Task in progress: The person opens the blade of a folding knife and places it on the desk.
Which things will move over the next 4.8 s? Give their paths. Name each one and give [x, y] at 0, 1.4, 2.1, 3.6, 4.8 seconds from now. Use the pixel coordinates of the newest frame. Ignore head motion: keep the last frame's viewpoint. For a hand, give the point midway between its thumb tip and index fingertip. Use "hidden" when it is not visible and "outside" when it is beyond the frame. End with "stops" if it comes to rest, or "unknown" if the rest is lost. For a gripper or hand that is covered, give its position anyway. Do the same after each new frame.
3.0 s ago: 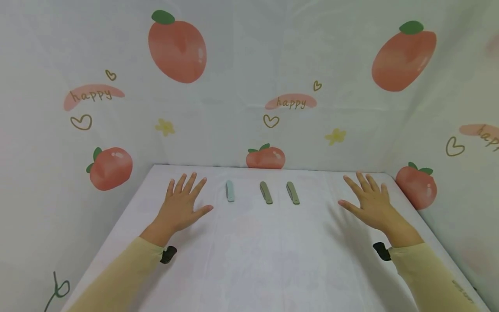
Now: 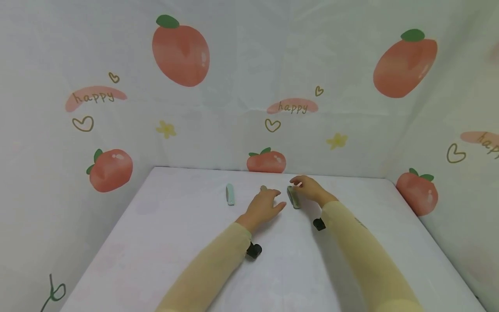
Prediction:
olive green folding knife: [293, 198] [293, 203] [292, 203] [287, 218] [283, 218]
left hand: [281, 199] [290, 210] [289, 208] [285, 213] [275, 211]
right hand: [290, 186] [292, 194] [294, 193] [290, 204] [292, 208]

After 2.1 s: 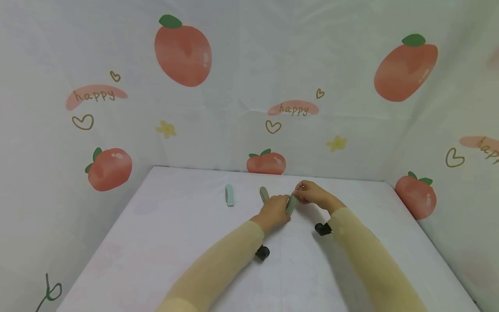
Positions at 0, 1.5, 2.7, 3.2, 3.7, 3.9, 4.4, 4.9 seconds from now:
olive green folding knife: [292, 205] [287, 219] [283, 220] [285, 220] [284, 221] [283, 224] stops
left hand: [288, 209] [285, 214] [275, 212] [273, 210] stops
right hand: [293, 194] [290, 206] [292, 210] [297, 211] [295, 211] [294, 213] stops

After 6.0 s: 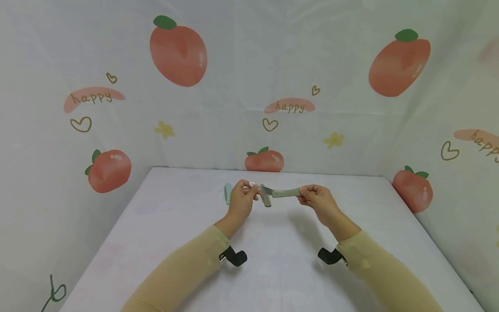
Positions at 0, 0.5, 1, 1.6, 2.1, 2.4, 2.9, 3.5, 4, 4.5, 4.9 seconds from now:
olive green folding knife: [281, 193] [280, 189] [282, 189] [282, 202] [283, 209] [284, 212] [290, 213] [300, 222] [304, 231] stops
left hand: [253, 188] [252, 187] [255, 189] [256, 203] [256, 213] [258, 215] [262, 214] [259, 199] [258, 193] stops
right hand: [298, 191] [297, 189] [300, 190] [302, 204] [305, 212] [305, 214] [310, 217] [322, 225] [325, 231] [325, 236] [327, 236]

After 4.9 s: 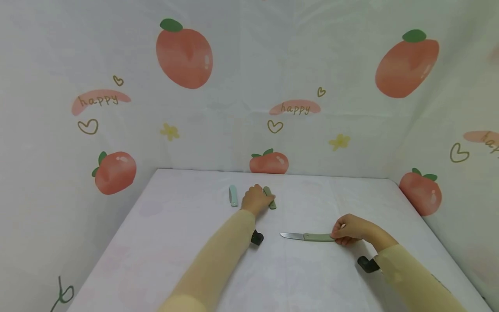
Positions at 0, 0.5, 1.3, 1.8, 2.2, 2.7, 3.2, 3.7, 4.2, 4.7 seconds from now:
olive green folding knife: [271, 198] [270, 197] [277, 202] [277, 199] [278, 201] [281, 209] [279, 219] [279, 222] [280, 219] [279, 216]
left hand: [265, 196] [266, 204] [270, 209] [272, 204] [272, 206] [275, 215] [276, 225] [275, 220] [273, 214] [262, 205]
right hand: [333, 239] [334, 232] [315, 218] [299, 209] [291, 202] [284, 201] [280, 209] [281, 208] [286, 207] [292, 210]

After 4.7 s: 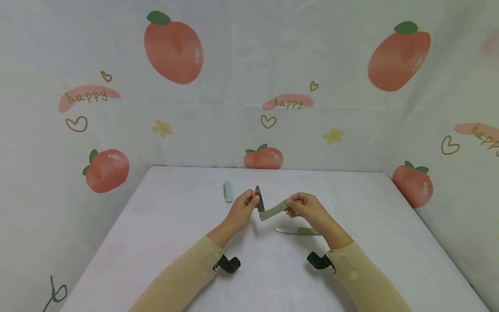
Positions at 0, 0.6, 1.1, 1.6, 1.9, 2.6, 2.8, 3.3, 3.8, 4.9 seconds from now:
olive green folding knife: [271, 211] [272, 214] [272, 220] [271, 225] [270, 226] [272, 205] [272, 200] [270, 191] [270, 194] [271, 209]
left hand: [256, 201] [255, 205] [256, 208] [253, 211] [251, 211] [245, 199] [243, 196] [242, 192] [241, 194] [244, 213]
right hand: [285, 205] [285, 206] [285, 212] [283, 215] [283, 215] [288, 201] [289, 197] [289, 192] [288, 196] [291, 211]

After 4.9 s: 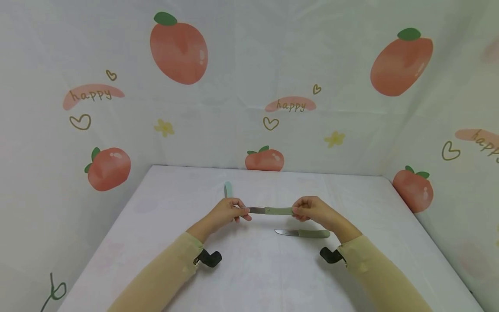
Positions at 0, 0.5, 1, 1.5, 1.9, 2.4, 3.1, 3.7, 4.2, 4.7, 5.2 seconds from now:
light blue folding knife: [228, 190] [228, 190] [228, 190] [228, 190] [228, 190] [228, 190] [230, 191] [230, 193] [230, 196] [230, 198] [236, 199]
left hand: [245, 214] [245, 216] [245, 216] [237, 207] [233, 199] [228, 188] [225, 189] [224, 193] [226, 198] [226, 199] [232, 199]
right hand: [292, 213] [292, 217] [291, 217] [292, 218] [290, 221] [290, 223] [291, 223] [291, 223] [291, 220] [292, 214] [289, 208]

